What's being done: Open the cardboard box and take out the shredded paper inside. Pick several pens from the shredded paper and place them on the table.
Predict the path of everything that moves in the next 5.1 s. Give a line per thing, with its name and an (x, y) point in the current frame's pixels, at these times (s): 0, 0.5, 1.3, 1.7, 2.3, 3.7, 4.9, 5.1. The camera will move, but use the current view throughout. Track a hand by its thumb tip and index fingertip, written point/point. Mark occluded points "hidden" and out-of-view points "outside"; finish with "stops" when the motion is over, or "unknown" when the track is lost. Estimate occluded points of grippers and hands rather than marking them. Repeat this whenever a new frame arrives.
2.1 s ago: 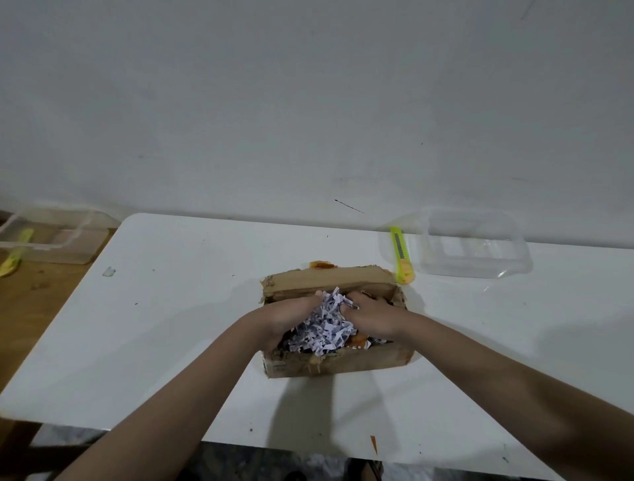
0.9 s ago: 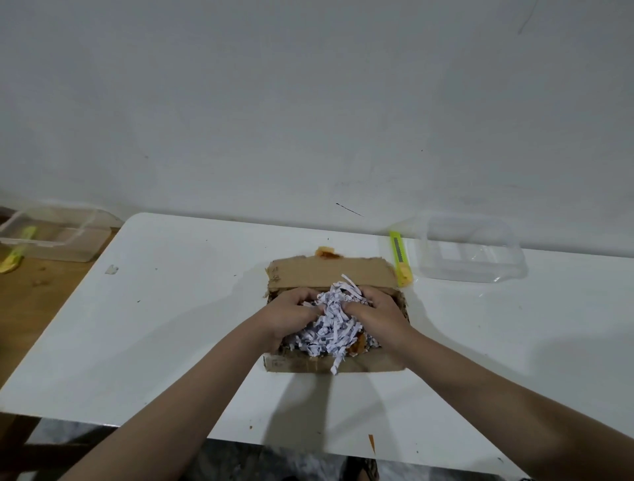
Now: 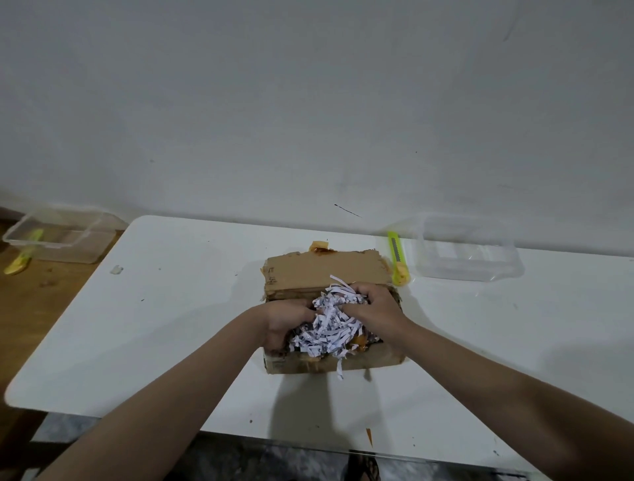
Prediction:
clump of white shredded paper: (332, 325) (330, 307) (364, 258) (475, 289) (494, 324) (498, 314) stops
left hand: (320, 325)/(334, 317) (309, 299)/(322, 294) (341, 242)/(359, 242) (456, 268)/(471, 268) (499, 298)/(483, 293) (462, 286)/(449, 275) (312, 322)/(295, 285) (326, 348)/(288, 284)
right hand: (337, 306)/(336, 301) (344, 283)/(341, 278) (382, 230)/(383, 231) (503, 263)/(503, 265) (530, 313)/(518, 291) (490, 297)/(502, 302) (369, 326)/(371, 311) (374, 316)/(374, 302)

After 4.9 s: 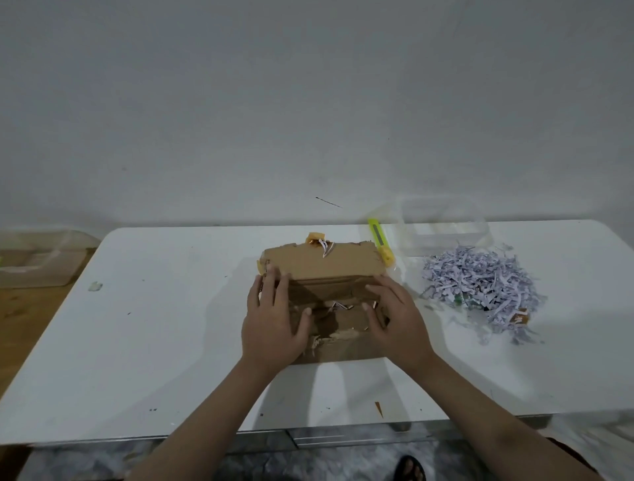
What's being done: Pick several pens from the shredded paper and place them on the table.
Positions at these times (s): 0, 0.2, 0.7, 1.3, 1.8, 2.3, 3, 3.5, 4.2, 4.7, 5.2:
small bunch of white paper strips: (340, 306) (340, 306) (340, 306) (353, 318) hidden hidden (351, 314) (351, 325) (345, 324) (334, 314) (335, 313)
left hand: (310, 308)/(289, 276) (327, 330)/(281, 276) (331, 346)/(274, 281) (285, 290)/(262, 270) (258, 286)/(268, 280) (263, 286)/(271, 279) (274, 298)/(267, 279) stops
right hand: (365, 304)/(365, 291) (369, 295)/(367, 281) (354, 319)/(348, 322) (358, 305)/(347, 298) (350, 331)/(321, 342) (361, 326)/(343, 343) (358, 316)/(357, 314) (355, 312)/(356, 308) (369, 312)/(356, 319) (373, 311)/(351, 326) (341, 319)/(337, 301)

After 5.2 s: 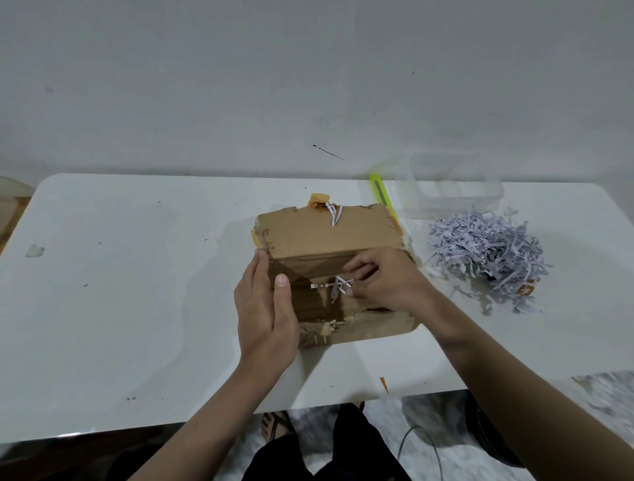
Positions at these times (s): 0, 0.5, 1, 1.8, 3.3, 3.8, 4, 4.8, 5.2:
clump of white shredded paper: (488, 251) (488, 251) (488, 251) (488, 251) (488, 251) (488, 251) (488, 251) (491, 251) (515, 255)
small bunch of white paper strips: (339, 286) (322, 289) (335, 292) hidden hidden hidden hidden hidden hidden
left hand: (279, 277)/(263, 248) (280, 277)/(264, 248) (282, 281)/(263, 247) (305, 270)/(280, 243) (308, 274)/(283, 246) (318, 278)/(285, 248) (320, 278)/(283, 248) (430, 265)/(405, 237) (506, 246)/(512, 218)
right hand: (347, 292)/(342, 272) (316, 287)/(326, 287) (328, 284)/(329, 279) (513, 234)/(496, 232) (394, 208)/(398, 206) (509, 242)/(505, 233) (503, 247)/(502, 240) (511, 251)/(510, 241) (525, 247)/(519, 230)

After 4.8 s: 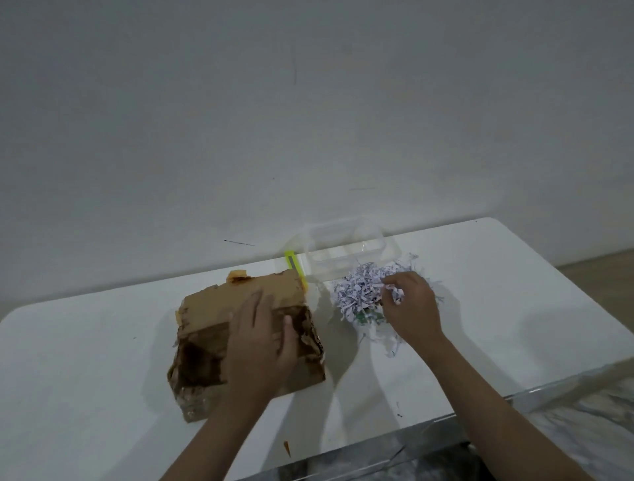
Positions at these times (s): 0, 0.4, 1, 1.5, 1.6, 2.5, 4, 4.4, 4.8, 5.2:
clump of white shredded paper: (374, 296) (397, 295) (389, 306) (382, 302) (385, 303) (402, 305) stops
black pen with green wrap: hidden hidden hidden hidden hidden (429, 296) (488, 224) (478, 260) stops
left hand: (286, 319)/(273, 300) (377, 289)/(380, 264) (366, 314)/(366, 309) (373, 305)/(364, 298) (376, 307)/(368, 296) (456, 328)/(414, 294) (441, 336)/(395, 307) (442, 335)/(397, 307) (435, 317)/(409, 296) (369, 308)/(358, 298)
right hand: (386, 293)/(382, 284) (402, 286)/(395, 273) (423, 303)/(417, 295) (406, 291)/(398, 284) (421, 288)/(416, 282) (460, 288)/(457, 284) (472, 219)/(472, 226) (465, 259)/(473, 262) (451, 251)/(451, 244) (388, 301)/(379, 298)

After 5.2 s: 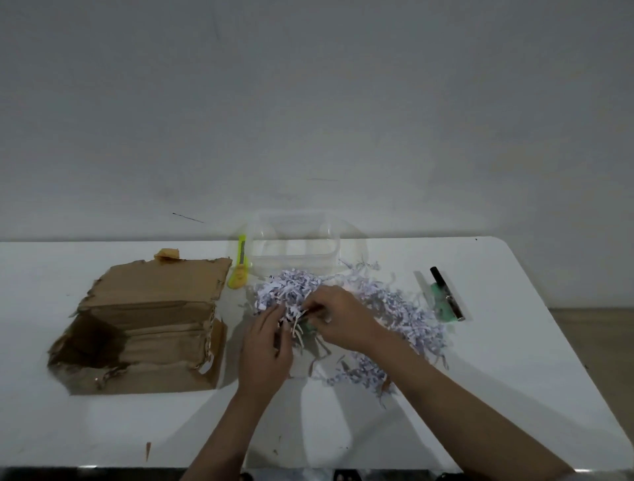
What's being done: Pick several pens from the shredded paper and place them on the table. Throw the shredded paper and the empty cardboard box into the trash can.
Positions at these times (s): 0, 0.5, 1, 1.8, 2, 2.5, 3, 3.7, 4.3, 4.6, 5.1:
clump of white shredded paper: (337, 312) (337, 312) (337, 312) (337, 312) (337, 312) (332, 321) (329, 331) (344, 338) (347, 345) (347, 351) (374, 298)
tan and red boxed pen with green wrap: (309, 313) (318, 315) (322, 308) (473, 281) (466, 281) (473, 284) stops
left hand: (287, 322)/(287, 306) (278, 326)/(282, 308) (279, 328)/(284, 309) (282, 330)/(283, 313) (282, 331)/(285, 311) (294, 303)/(277, 285) (280, 300)/(258, 284) (315, 303)/(301, 279) (345, 356)/(315, 305) (344, 319)/(334, 296) (359, 278)/(367, 263)
right hand: (313, 318)/(305, 312) (321, 324)/(319, 299) (333, 308)/(327, 283) (490, 296)/(492, 288) (481, 304)/(484, 300) (372, 331)/(382, 307) (353, 256)/(356, 242) (382, 299)/(384, 281) (363, 311)/(372, 276) (360, 311)/(350, 297) (399, 281)/(385, 266)

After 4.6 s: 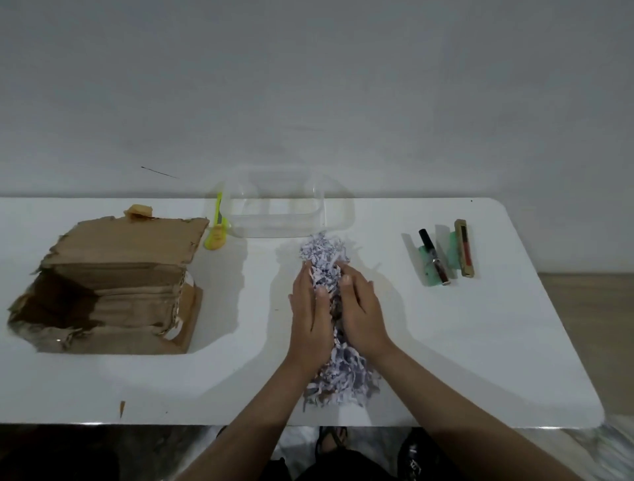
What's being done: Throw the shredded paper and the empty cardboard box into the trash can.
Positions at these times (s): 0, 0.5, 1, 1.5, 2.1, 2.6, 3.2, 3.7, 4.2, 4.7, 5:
clump of white shredded paper: (332, 312) (360, 260) (476, 328) outside outside (422, 460) stops
left hand: (323, 282)/(315, 258) (337, 239)/(349, 224) (480, 342)/(497, 294) outside outside outside outside (272, 388)/(247, 361) (248, 359)/(234, 336) (243, 355)/(235, 336) (236, 355)/(227, 333)
right hand: (341, 274)/(332, 259) (383, 243)/(369, 227) (537, 369)/(549, 352) outside outside outside outside (372, 374)/(392, 345) (292, 344)/(357, 294) (282, 283)/(318, 236) (264, 320)/(276, 284)

